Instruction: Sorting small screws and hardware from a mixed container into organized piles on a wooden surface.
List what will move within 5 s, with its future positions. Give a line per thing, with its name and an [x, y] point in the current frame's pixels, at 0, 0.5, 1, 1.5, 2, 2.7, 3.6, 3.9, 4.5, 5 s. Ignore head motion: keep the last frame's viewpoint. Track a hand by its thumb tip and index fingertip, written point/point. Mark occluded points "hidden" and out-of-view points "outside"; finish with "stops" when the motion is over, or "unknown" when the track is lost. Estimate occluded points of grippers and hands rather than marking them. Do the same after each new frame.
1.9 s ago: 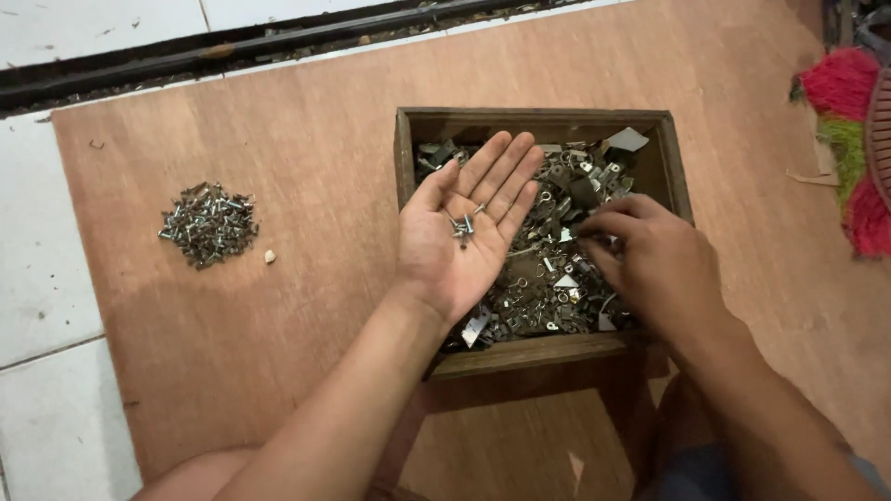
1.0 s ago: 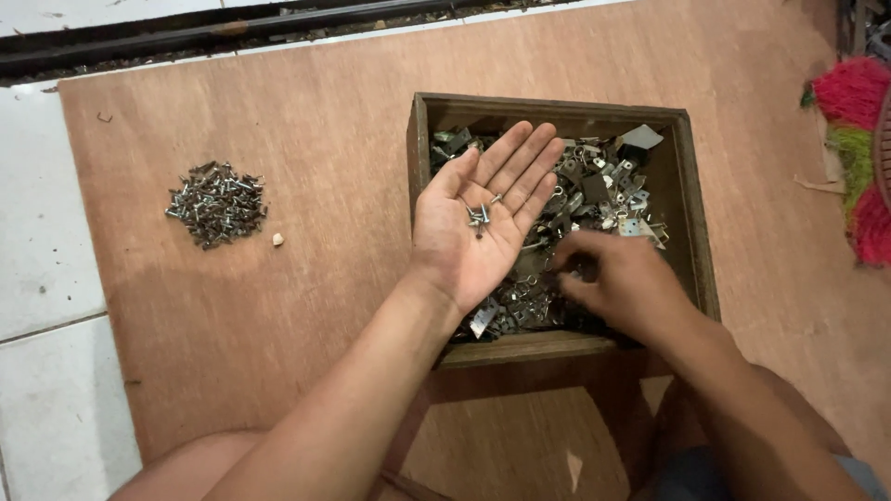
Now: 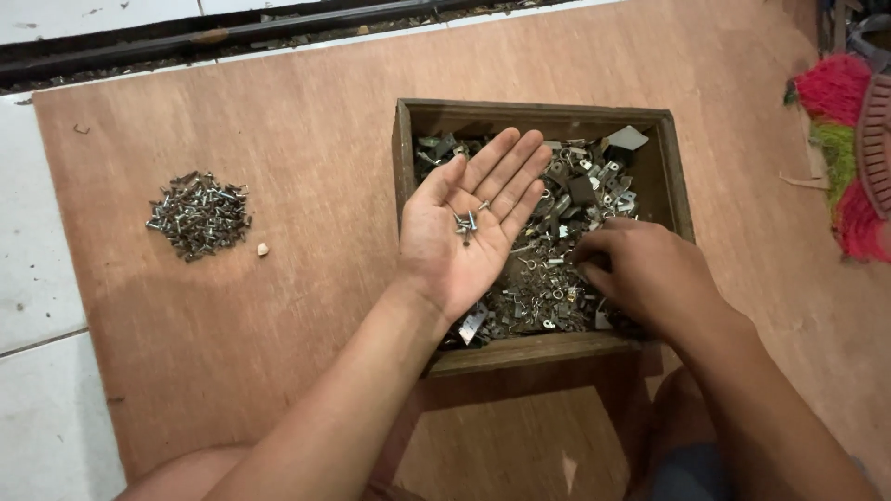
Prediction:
right hand: [582, 266]/[580, 266] [610, 304]/[599, 295] [563, 324]/[538, 328] [615, 302]/[584, 306] [539, 291]/[545, 274] [553, 278]/[563, 271] [622, 226]/[613, 243] [553, 259]/[555, 245] [577, 236]/[561, 245] [536, 269]/[541, 256]

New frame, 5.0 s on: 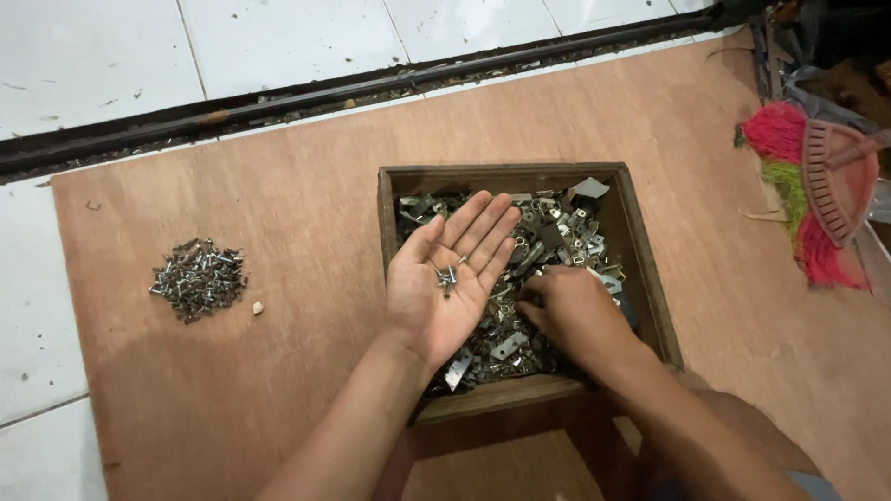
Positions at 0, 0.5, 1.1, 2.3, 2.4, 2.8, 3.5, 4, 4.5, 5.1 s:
right hand: [520, 309]/[524, 297] [530, 274]/[520, 294] [509, 311]/[516, 306] [554, 270]/[543, 278] [544, 289]/[540, 290] [588, 284]/[563, 273] [555, 307]/[531, 289] [541, 316]/[533, 298] [529, 317]/[527, 288] [551, 315]/[548, 307]

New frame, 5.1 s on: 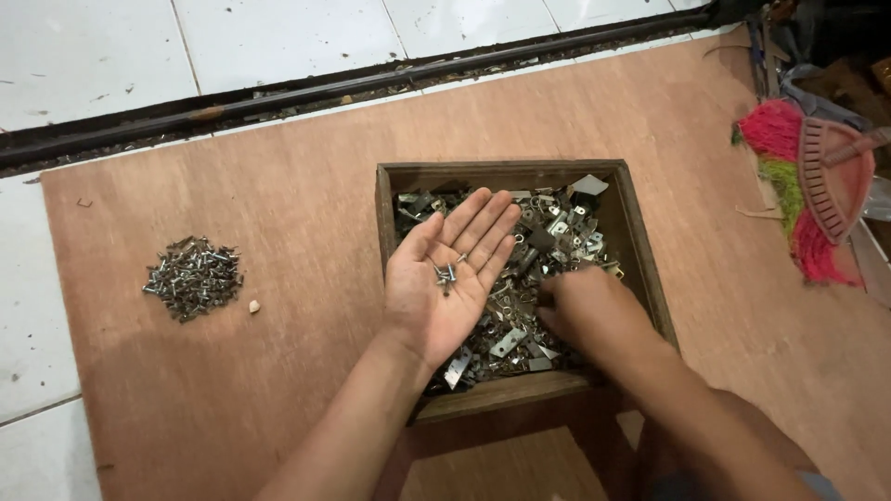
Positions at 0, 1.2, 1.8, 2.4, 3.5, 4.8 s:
handful of small screws: [447, 276] [430, 265] [429, 265] [438, 269] hidden [362, 238]
left hand: [439, 215]/[485, 190] [418, 205]/[472, 180] [419, 203]/[470, 180] [431, 207]/[479, 188] [347, 189]/[347, 218] [318, 185]/[376, 150]
right hand: [548, 313]/[545, 305] [558, 290]/[568, 291] [531, 307]/[538, 299] [578, 239]/[557, 252] [515, 296]/[513, 309] [530, 336]/[498, 352]

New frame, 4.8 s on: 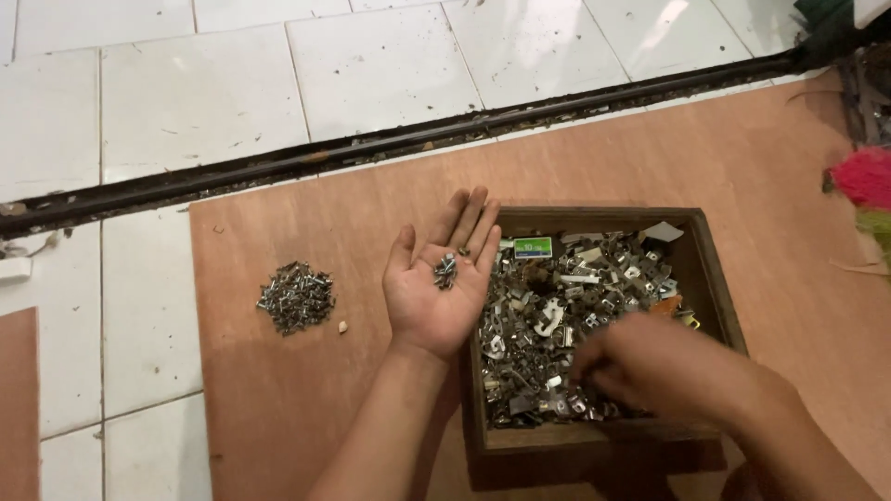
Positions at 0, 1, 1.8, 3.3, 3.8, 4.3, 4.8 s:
handful of small screws: [445, 271] [476, 283] [475, 283] [501, 293] [490, 292] stops
left hand: [411, 222]/[464, 193] [448, 222]/[512, 201] [447, 222]/[510, 202] [490, 233]/[543, 221] [505, 275]/[528, 211] [488, 237]/[533, 209] [487, 236]/[534, 212]
right hand: [603, 377]/[568, 390] [561, 385]/[516, 335] [592, 366]/[548, 364] [590, 254]/[563, 258] [539, 345]/[530, 338] [531, 347]/[527, 332] [573, 297]/[569, 291]

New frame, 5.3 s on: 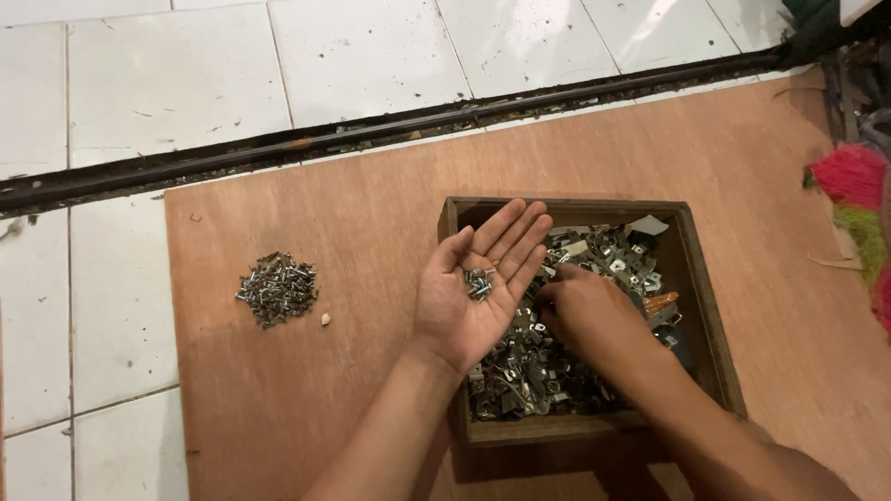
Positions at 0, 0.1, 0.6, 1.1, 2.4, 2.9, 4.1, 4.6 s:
left hand: [475, 229]/[524, 205] [475, 229]/[523, 205] [475, 228]/[524, 203] [480, 229]/[527, 207] [479, 227]/[483, 261] [470, 226]/[480, 263] [467, 225]/[496, 248] [484, 228]/[530, 213]
right hand: [539, 313]/[538, 303] [540, 310]/[543, 311] [539, 302]/[551, 293] [620, 221]/[630, 267] [609, 375]/[593, 398] [504, 347]/[521, 333] [504, 335]/[523, 331] [586, 232]/[562, 234]

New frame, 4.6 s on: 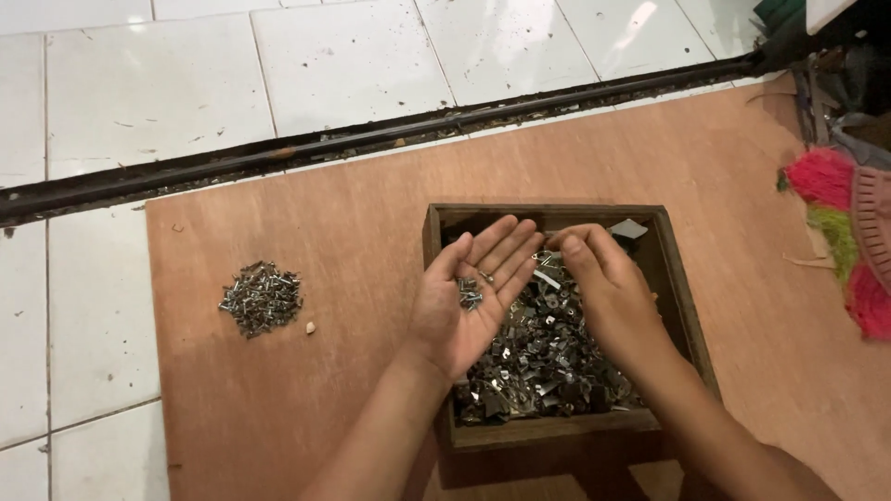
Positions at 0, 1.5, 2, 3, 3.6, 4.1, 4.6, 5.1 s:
left hand: [468, 234]/[513, 218] [483, 235]/[520, 218] [483, 236]/[521, 220] [463, 230]/[503, 210] [457, 229]/[502, 208] [447, 228]/[500, 205] [485, 247]/[528, 241] [485, 244]/[530, 233]
right hand: [567, 236]/[545, 239] [537, 340]/[549, 322] [546, 302]/[549, 305] [550, 327]/[556, 318] [542, 313]/[544, 303] [495, 338]/[494, 334] [568, 273]/[574, 298] [603, 259]/[601, 259]

